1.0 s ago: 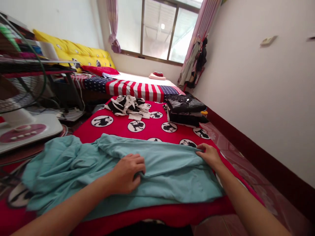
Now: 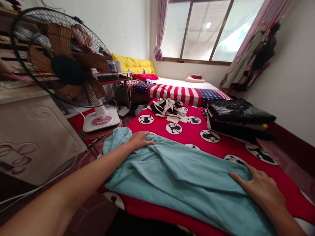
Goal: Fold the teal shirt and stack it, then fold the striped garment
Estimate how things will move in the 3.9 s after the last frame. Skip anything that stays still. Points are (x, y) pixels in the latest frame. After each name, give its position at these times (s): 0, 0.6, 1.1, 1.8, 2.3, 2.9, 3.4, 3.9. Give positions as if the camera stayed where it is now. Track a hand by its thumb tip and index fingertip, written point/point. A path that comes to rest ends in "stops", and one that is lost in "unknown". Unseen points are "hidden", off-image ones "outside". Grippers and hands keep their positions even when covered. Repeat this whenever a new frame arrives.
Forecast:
teal long-sleeved shirt: (172, 172) (171, 163) (177, 164) (178, 162) (181, 162) (189, 167) (199, 171) (192, 167)
left hand: (155, 143)/(150, 135) (160, 134)/(160, 125) (161, 143)/(163, 141) (164, 146)/(167, 139) (127, 132)/(120, 122) (159, 107)/(161, 99) (155, 163)/(158, 148) (165, 146)/(168, 137)
right hand: (231, 171)/(243, 164) (239, 161)/(245, 156) (179, 163)/(178, 155) (179, 161)/(175, 151) (175, 162)/(173, 152) (182, 157)/(179, 151) (189, 154)/(196, 146) (189, 155)/(194, 145)

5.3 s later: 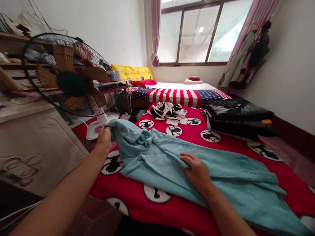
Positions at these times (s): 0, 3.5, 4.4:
teal long-sleeved shirt: (185, 167) (164, 153) (187, 143)
left hand: (115, 124)/(114, 124) (145, 137)/(139, 134) (141, 138)/(141, 134)
right hand: (182, 163)/(179, 157) (221, 190)/(219, 177) (269, 157)/(272, 145)

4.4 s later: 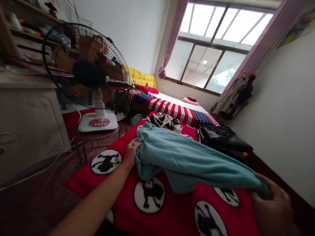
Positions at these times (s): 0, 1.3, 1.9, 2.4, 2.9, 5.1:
teal long-sleeved shirt: (185, 159) hidden (186, 179) (182, 181) (182, 180) (184, 170)

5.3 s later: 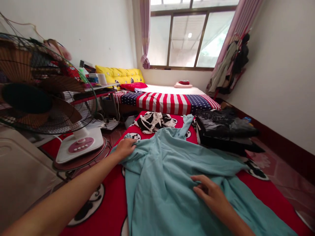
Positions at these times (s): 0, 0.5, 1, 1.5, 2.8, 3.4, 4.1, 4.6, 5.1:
teal long-sleeved shirt: (180, 178) (174, 174) (170, 164) (171, 164) (180, 168) (175, 170) (173, 172) (176, 176) (180, 177)
left hand: (135, 143)/(136, 139) (154, 143)/(159, 140) (166, 134)/(165, 132) (174, 141)/(173, 133) (172, 154)/(170, 146) (172, 154)/(170, 146) (173, 154)/(170, 145) (173, 155)/(170, 146) (175, 159)/(171, 148)
right hand: (196, 186)/(191, 180) (191, 146)/(192, 140) unknown

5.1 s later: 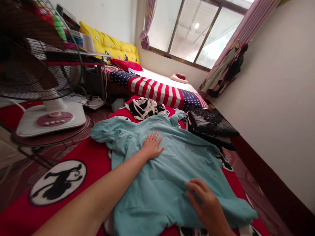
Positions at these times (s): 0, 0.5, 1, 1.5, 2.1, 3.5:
teal long-sleeved shirt: (167, 164) (168, 168) (175, 160) (170, 165) (173, 163) (169, 161)
left hand: (164, 148)/(162, 138) (119, 149)/(123, 149) (119, 162)/(123, 162) (129, 180)/(126, 189) (123, 152)/(119, 150) (116, 152)/(119, 150)
right hand: (192, 192)/(188, 186) outside/(133, 231) (169, 169)/(168, 167) (151, 198)/(150, 176) (150, 196)/(143, 196) (192, 192)/(188, 185)

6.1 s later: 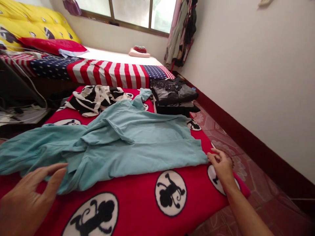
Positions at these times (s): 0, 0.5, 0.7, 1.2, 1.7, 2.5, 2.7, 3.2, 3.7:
teal long-sleeved shirt: (128, 143) (125, 142) (125, 145) (127, 144) (136, 142) (117, 145) (119, 145) (124, 144) (122, 147)
right hand: (207, 153)/(210, 149) (204, 155)/(206, 150) (203, 154)/(205, 149) (179, 156)/(175, 148) (144, 141)/(145, 143) (65, 84)/(74, 89) (112, 74)/(115, 78) (188, 151)/(186, 149) (176, 142)/(178, 133)

